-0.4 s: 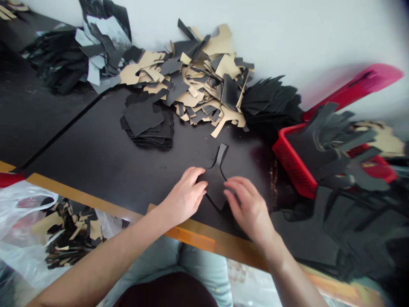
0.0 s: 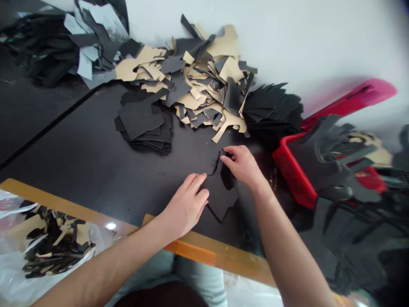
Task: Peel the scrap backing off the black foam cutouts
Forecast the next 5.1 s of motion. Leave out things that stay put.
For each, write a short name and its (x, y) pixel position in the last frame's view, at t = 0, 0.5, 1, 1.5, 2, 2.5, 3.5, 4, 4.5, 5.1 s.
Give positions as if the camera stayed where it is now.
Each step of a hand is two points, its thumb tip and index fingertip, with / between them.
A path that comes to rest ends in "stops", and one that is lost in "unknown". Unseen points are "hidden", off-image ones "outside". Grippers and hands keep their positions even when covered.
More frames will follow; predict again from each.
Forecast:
dark grey foam cutout: (219, 190) (221, 189) (221, 189) (220, 189) (219, 202) (223, 238) (256, 248) (49, 149) (45, 154) (45, 154)
black fabric piece: (219, 194) (219, 194) (219, 194) (221, 195) (221, 225) (227, 272) (259, 259) (53, 154) (54, 156) (56, 159)
black fabric piece: (140, 116) (140, 116) (140, 116) (140, 116) (140, 116) (140, 116) (140, 116) (140, 116) (140, 116) (169, 180)
left hand: (204, 198)/(204, 199) (211, 201)/(209, 196) (212, 202)/(209, 196) (211, 202)/(207, 196) (212, 197)/(210, 190) (212, 238)/(215, 227) (251, 262)/(246, 237) (0, 163)/(8, 143) (132, 117)/(128, 109) (138, 175)/(126, 164)
right hand: (222, 157)/(223, 151) (227, 154)/(228, 153) (225, 154)/(227, 154) (224, 151)/(228, 150) (248, 174)/(252, 146) (284, 185)/(260, 182) (296, 284)/(298, 255) (224, 249)/(227, 222) (217, 240)/(218, 223) (221, 241)/(215, 230)

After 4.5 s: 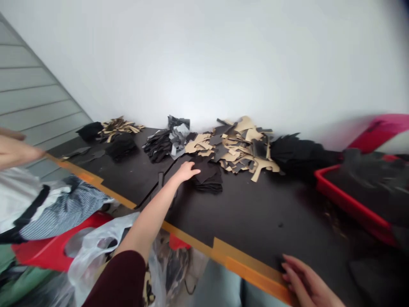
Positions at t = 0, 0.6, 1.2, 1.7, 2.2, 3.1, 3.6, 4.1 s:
black fabric piece: (206, 171) (236, 197) (260, 218) (257, 214) stops
dark grey foam cutout: hidden hidden (262, 146) (262, 146) (262, 146) (305, 136) (283, 195) (264, 212)
left hand: (200, 170)/(197, 166) (219, 196)/(208, 192) (245, 232)/(248, 226) (246, 234)/(250, 226) (247, 233)/(250, 226) (245, 232)/(251, 226) (254, 234)/(254, 227) (260, 216)/(257, 208)
right hand: (286, 272)/(283, 259) (289, 266)/(280, 259) (288, 152)/(294, 146) (286, 146)/(298, 135) (293, 153)/(299, 147) (311, 146)/(313, 139) (294, 212)/(296, 205) (278, 223)/(280, 216)

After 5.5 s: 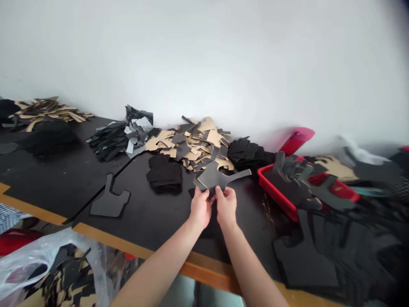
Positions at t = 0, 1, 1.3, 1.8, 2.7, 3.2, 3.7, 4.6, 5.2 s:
dark grey foam cutout: (213, 177) (227, 132) (223, 135) (222, 160) (204, 221) (207, 224) (212, 227) (254, 223) (233, 207)
tan backing paper: hidden hidden hidden hidden hidden hidden (206, 232) (164, 204) (225, 239)
left hand: (210, 189)/(207, 182) (210, 184)/(210, 185) (211, 185)/(211, 186) (211, 183)/(211, 184) (199, 237)/(197, 238) (207, 241)/(207, 245) (210, 234)/(207, 236) (153, 209)/(149, 205) (214, 228)/(200, 199)
right hand: (217, 184)/(221, 188) (237, 128)/(238, 131) (224, 134)/(226, 133) (228, 165)/(236, 158) (205, 244)/(200, 236) (215, 245)/(211, 245) (223, 237)/(221, 238) (273, 227)/(273, 227) (251, 223)/(249, 222)

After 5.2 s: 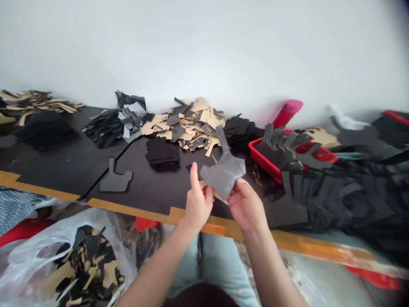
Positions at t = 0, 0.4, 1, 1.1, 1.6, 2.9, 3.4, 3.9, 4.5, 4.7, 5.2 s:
dark grey foam cutout: (224, 171) (217, 180) (183, 167) (173, 173) (174, 167) (188, 174) (185, 178) (232, 193) (214, 197) (217, 201) (211, 194)
tan backing paper: (217, 194) (222, 201) (204, 183) (200, 183) (182, 177) (207, 209) outside hidden hidden hidden hidden
left hand: (208, 188)/(195, 166) (202, 192)/(211, 173) (185, 178)/(181, 163) (180, 173)/(179, 162) (179, 181)/(186, 193) (189, 195)/(178, 227) (184, 192)/(190, 221) (227, 218)/(235, 235) (222, 230)/(227, 241) (215, 246)/(219, 212) (203, 198)/(201, 195)
right hand: (237, 178)/(237, 179) (231, 182)/(226, 182) (220, 198)/(220, 176) (211, 194)/(217, 168) (182, 180)/(179, 172) (215, 201)/(209, 204) (286, 289)/(281, 290) outside (228, 212)/(230, 211) (234, 211)/(234, 208) (229, 203)/(232, 189)

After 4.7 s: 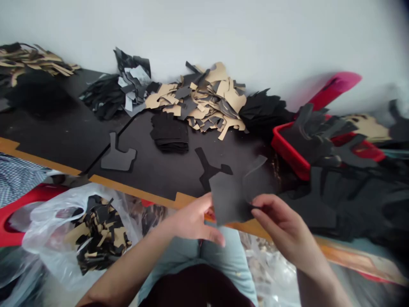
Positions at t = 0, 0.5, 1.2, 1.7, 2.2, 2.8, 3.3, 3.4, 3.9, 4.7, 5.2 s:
black fabric piece: (212, 175) (212, 175) (220, 178) (223, 186) (227, 188) stops
dark grey foam cutout: (233, 195) (224, 185) (264, 179) (244, 192) (231, 190) (234, 186) (228, 186) stops
left hand: (230, 250)/(234, 207) (215, 190)/(213, 185) (212, 187)/(211, 172) (216, 194)/(218, 184) (220, 193)/(220, 188) (218, 188)/(222, 181) stops
right hand: (252, 209)/(252, 205) (246, 198)/(250, 182) (278, 189)/(279, 186) (263, 196)/(266, 190) (248, 195)/(253, 198) (248, 192)/(251, 185) (244, 193)/(242, 189) stops

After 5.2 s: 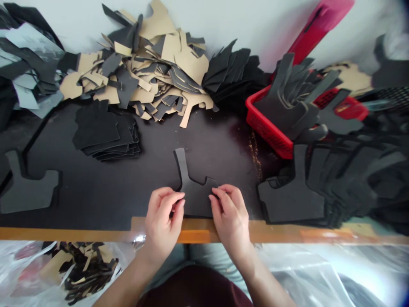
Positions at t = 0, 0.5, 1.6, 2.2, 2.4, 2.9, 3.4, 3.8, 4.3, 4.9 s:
dark grey foam cutout: (195, 196) (197, 197) (197, 196) (197, 196) (196, 197) (197, 197) (197, 197) (194, 200) (189, 202) (186, 200)
left hand: (180, 202)/(185, 196) (180, 205)/(188, 199) (179, 203)/(186, 197) (180, 203)/(187, 197) (181, 203)/(187, 197) (180, 204)/(187, 198) (180, 205)/(187, 197) (180, 205)/(186, 197) (176, 214)/(175, 199) (171, 225)/(175, 215)
right hand: (216, 196)/(213, 190) (217, 198)/(213, 191) (217, 195)/(213, 189) (216, 195)/(213, 190) (215, 194)/(213, 190) (212, 195)/(214, 191) (213, 196)/(216, 192) (201, 188)/(198, 181) (195, 186)/(195, 187) (193, 185)/(195, 186)

